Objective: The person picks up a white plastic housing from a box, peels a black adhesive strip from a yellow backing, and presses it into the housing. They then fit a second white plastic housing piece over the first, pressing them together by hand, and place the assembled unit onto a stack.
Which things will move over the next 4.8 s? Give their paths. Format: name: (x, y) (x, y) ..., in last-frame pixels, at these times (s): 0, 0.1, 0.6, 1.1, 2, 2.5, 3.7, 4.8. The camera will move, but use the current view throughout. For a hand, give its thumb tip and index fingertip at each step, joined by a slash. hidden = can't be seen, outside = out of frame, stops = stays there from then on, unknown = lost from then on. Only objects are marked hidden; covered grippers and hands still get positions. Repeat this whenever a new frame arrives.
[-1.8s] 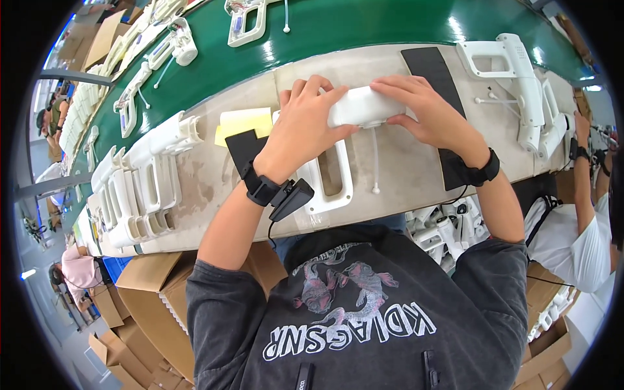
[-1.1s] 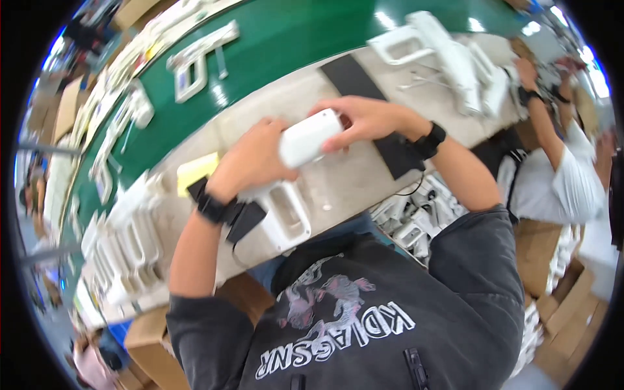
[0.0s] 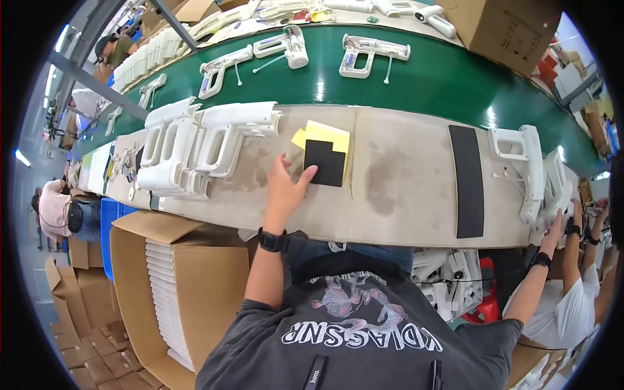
black foam sheet on yellow backing: (325, 154) (324, 154) (307, 169) (281, 187) (310, 198) (304, 215) (286, 189) (293, 174)
white housing half with motor and wires: (369, 51) (369, 51) (369, 51) (370, 45) (367, 164) stops
small black foam strip: hidden hidden hidden hidden hidden hidden (308, 189) (337, 193)
left hand: (312, 169)/(282, 153) (321, 167)/(294, 152) (311, 189)/(303, 179) (284, 206)/(280, 191) (314, 219)/(309, 200) (306, 239)/(303, 222) (304, 219)/(306, 200) (153, 275)/(151, 266)
right hand: (560, 210)/(556, 211) (558, 206)/(553, 209) (380, 87)/(378, 74) (373, 86)/(372, 83) (348, 202)/(340, 182) (350, 195)/(343, 180) (314, 202)/(311, 188) (347, 203)/(344, 185)

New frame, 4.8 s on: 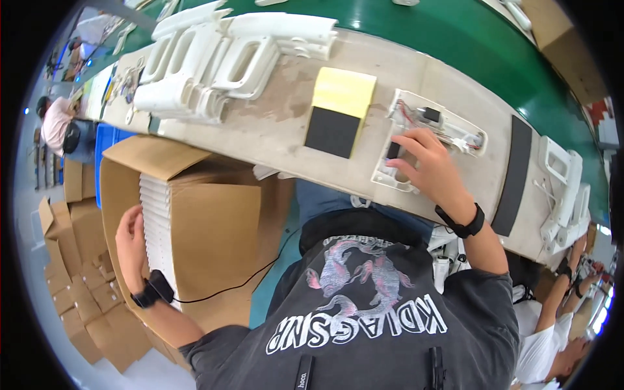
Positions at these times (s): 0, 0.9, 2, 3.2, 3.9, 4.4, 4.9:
white housing cover half: hidden hidden (424, 115) (428, 84) (436, 94) (421, 107) (417, 120)
left hand: (142, 221)/(141, 210) (162, 238)/(161, 231) (459, 99)/(451, 103) (446, 148)/(458, 136) (448, 149)/(458, 136) (442, 178)/(452, 142) (443, 190)/(451, 145)
right hand: (394, 162)/(397, 141) (466, 151)/(462, 139) (467, 164)/(469, 145) (481, 128)/(496, 99) (485, 137)/(498, 105) (473, 140)/(483, 108) (470, 147)/(479, 113)

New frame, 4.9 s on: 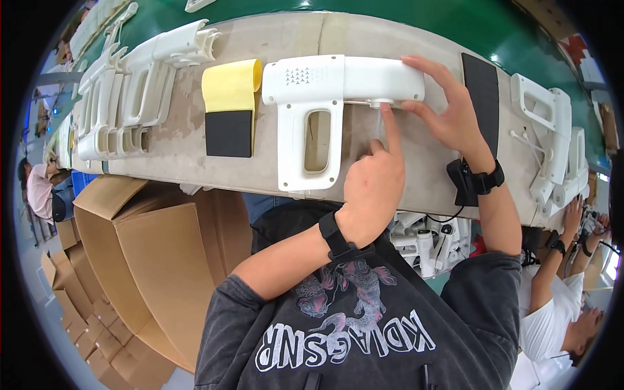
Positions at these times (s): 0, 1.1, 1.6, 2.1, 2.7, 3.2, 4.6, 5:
white housing half with motor and wires: (346, 102) (349, 101) (349, 106) (347, 133) (440, 228) (591, 196) (580, 158) (580, 158)
white housing cover half: (327, 90) (338, 88) (340, 94) (348, 118) (456, 215) (596, 197) (583, 157) (583, 157)
left hand: (389, 165)/(381, 109) (335, 96)/(316, 64) (340, 110)/(319, 73) (342, 147)/(325, 95) (389, 220)/(418, 147) (315, 51)/(324, 24) (260, 119)/(226, 91) (261, 141)/(205, 118)
right hand: (408, 105)/(408, 59) (405, 107)/(400, 64) (407, 110)/(397, 68) (418, 119)/(413, 82) (480, 233)/(500, 184) (585, 209)/(582, 200) (455, 35)/(458, 25) outside

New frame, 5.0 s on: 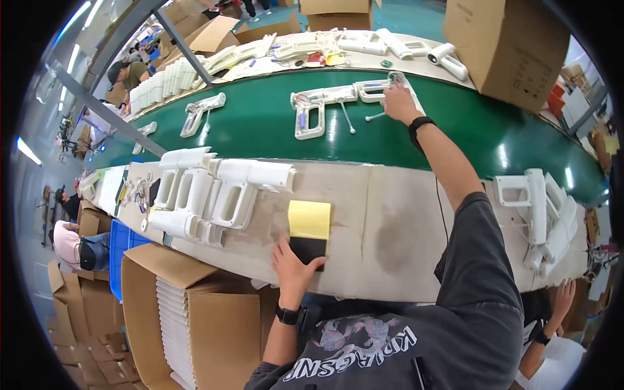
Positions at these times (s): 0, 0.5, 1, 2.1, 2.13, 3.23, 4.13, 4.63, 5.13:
black foam sheet on yellow backing: (309, 234) (308, 238) (274, 275) (309, 291) (311, 292) (283, 264) (276, 274) (286, 244) (285, 239)
white housing half with motor and wires: (395, 88) (408, 91) (398, 163) (358, 237) stops
small black foam strip: hidden hidden hidden (337, 308) (338, 310) (362, 227) stops
small black foam strip: hidden hidden hidden hidden hidden hidden (332, 245) (332, 267) (333, 263)
left hand: (320, 257)/(278, 233) (307, 251)/(303, 245) (267, 266)/(270, 250) (319, 299)/(318, 280) (318, 300)/(316, 279) (314, 280)/(304, 263) (294, 287)/(288, 270) (294, 250)/(275, 231) (249, 205)/(232, 190)
right hand: (382, 104)/(386, 93) (373, 99)/(380, 95) (368, 219)/(373, 208) (344, 305)/(337, 294) (345, 306)/(338, 294) (317, 275)/(314, 260) (338, 262)/(328, 247) (352, 263)/(331, 262) (294, 185)/(285, 159)

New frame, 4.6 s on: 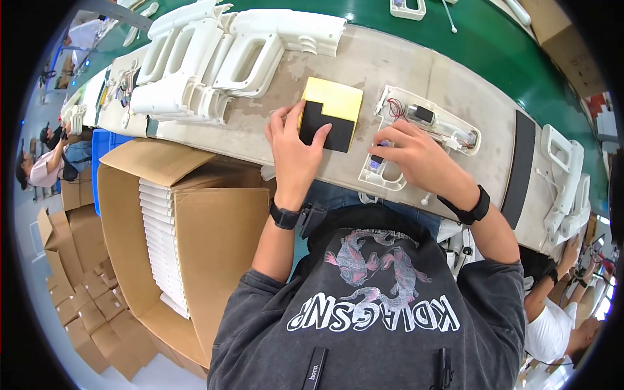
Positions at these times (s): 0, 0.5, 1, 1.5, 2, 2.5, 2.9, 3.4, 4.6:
white housing half with motor and wires: (417, 125) (417, 125) (417, 125) (417, 125) (422, 135) (422, 136) (419, 133) (488, 207) (578, 220)
white housing cover half: (274, 35) (279, 30) (318, 9) (430, 119) (425, 121) (425, 123) (423, 121) (498, 200) (582, 221)
left hand: (326, 128)/(304, 101) (275, 62)/(253, 43) (294, 31)/outside (401, 130)/(434, 95) (400, 132)/(431, 99) (400, 135)/(427, 99) (392, 139)/(410, 100) (470, 197)/(496, 162) (465, 103)/(465, 79)
right hand: (401, 157)/(376, 151) (342, 46)/(337, 13) (386, 35)/(385, 0) (469, 155)/(480, 126) (461, 154)/(469, 123) (460, 152)/(464, 119) (458, 147)/(461, 117) (513, 230)/(519, 204) (576, 215)/(570, 225)

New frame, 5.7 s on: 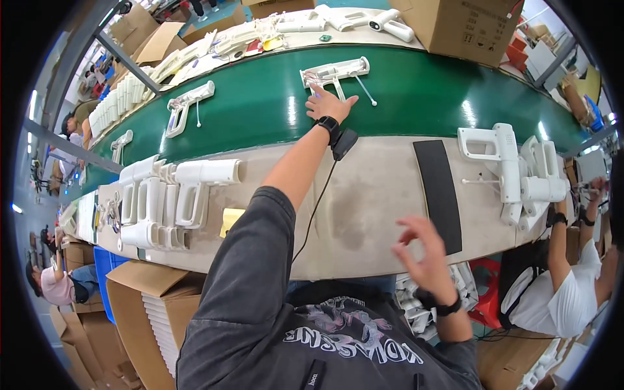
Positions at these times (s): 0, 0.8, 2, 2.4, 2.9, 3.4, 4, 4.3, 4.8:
black foam sheet on yellow backing: (232, 221) (232, 221) (237, 240) (233, 252) (234, 255) (237, 249) (234, 252) (236, 256) (235, 236)
white housing half with motor and wires: (330, 76) (315, 185) (301, 214) stops
small black foam strip: hidden hidden hidden (249, 262) (325, 191) (315, 198) (310, 201) stops
small black foam strip: hidden hidden hidden hidden hidden hidden (274, 245) (277, 250) (303, 238)
left hand: (354, 104)/(308, 85) (322, 225)/(285, 194) (250, 248)/(222, 232) (262, 275)/(255, 265) (246, 261)/(238, 252) (249, 249)/(248, 246) (258, 257)/(250, 247) (256, 262)/(248, 246) (249, 240)/(229, 229)
right hand: (401, 244)/(403, 221) (381, 238)/(378, 234) (357, 221)/(349, 204) (267, 264)/(251, 250) (332, 193)/(325, 182) (318, 202)/(311, 191) (278, 251)/(278, 237) (282, 254)/(278, 240) (309, 244)/(299, 233)

